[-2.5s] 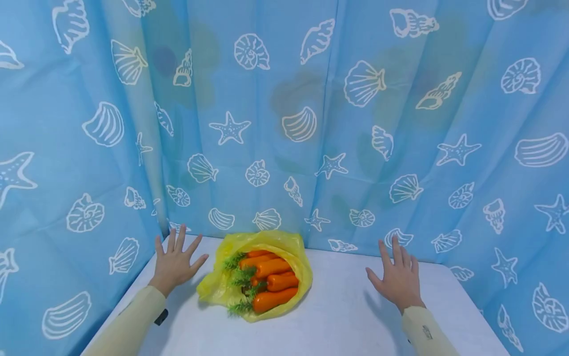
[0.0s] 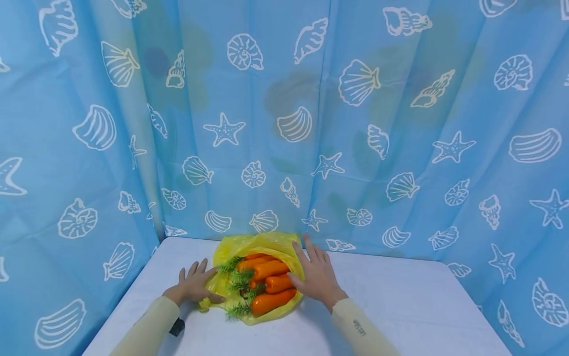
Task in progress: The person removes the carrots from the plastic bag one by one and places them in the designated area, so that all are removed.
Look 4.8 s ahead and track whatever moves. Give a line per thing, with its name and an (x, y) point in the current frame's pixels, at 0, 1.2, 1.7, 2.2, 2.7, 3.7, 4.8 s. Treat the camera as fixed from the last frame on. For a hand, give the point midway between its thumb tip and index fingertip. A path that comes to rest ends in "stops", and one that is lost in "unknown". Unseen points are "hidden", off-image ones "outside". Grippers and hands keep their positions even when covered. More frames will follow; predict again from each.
right hand: (295, 255) (280, 261) (274, 261) (269, 262) (264, 265) (266, 271) (270, 250)

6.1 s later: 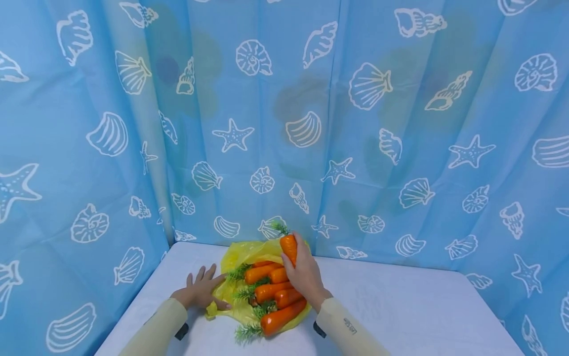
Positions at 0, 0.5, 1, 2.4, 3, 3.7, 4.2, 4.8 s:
orange carrot with green leaves: (292, 253) (293, 256) (296, 258) (306, 257) (306, 258) (317, 248) (322, 249) (335, 254)
right hand: (291, 241) (293, 246) (295, 246) (306, 245) (306, 247) (316, 236) (322, 238) (335, 244)

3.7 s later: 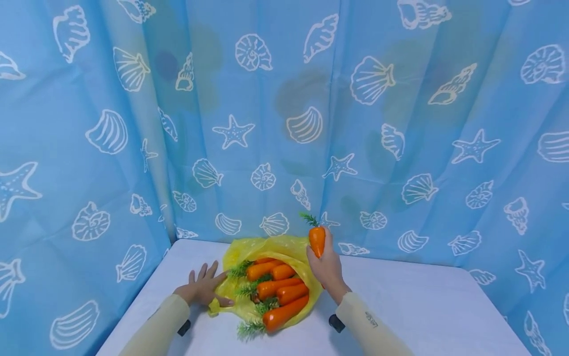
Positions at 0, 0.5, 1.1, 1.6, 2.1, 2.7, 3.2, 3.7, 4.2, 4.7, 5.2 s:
orange carrot with green leaves: (318, 245) (324, 246) (337, 251) (344, 256) (345, 263) (350, 270) (350, 274) (351, 274) (347, 269) (347, 272) (343, 275)
right hand: (318, 233) (324, 235) (337, 241) (345, 246) (346, 253) (350, 260) (350, 265) (353, 265) (350, 262) (348, 262) (345, 266)

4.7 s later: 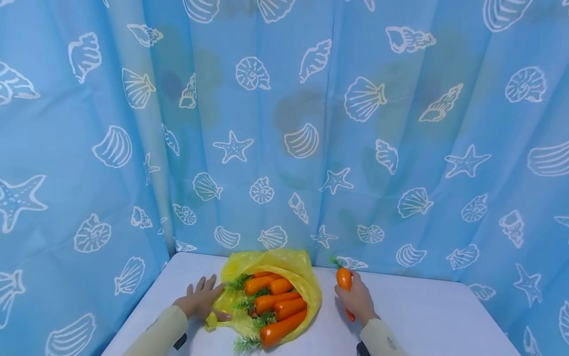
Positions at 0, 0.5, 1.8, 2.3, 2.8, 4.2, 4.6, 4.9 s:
orange carrot with green leaves: (346, 285) (341, 288) hidden hidden (338, 288) stops

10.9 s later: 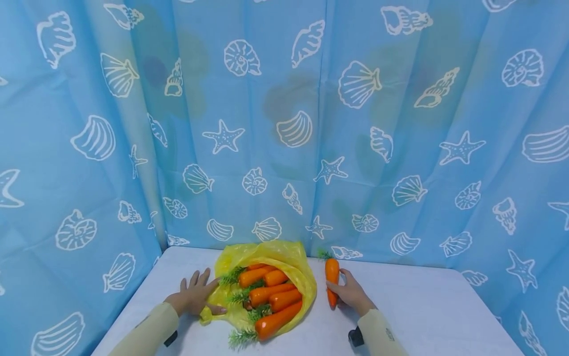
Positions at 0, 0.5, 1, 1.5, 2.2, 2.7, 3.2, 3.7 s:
right hand: (338, 274) (336, 274) (337, 274) (340, 273) (349, 266) (350, 267) (350, 267) (343, 267)

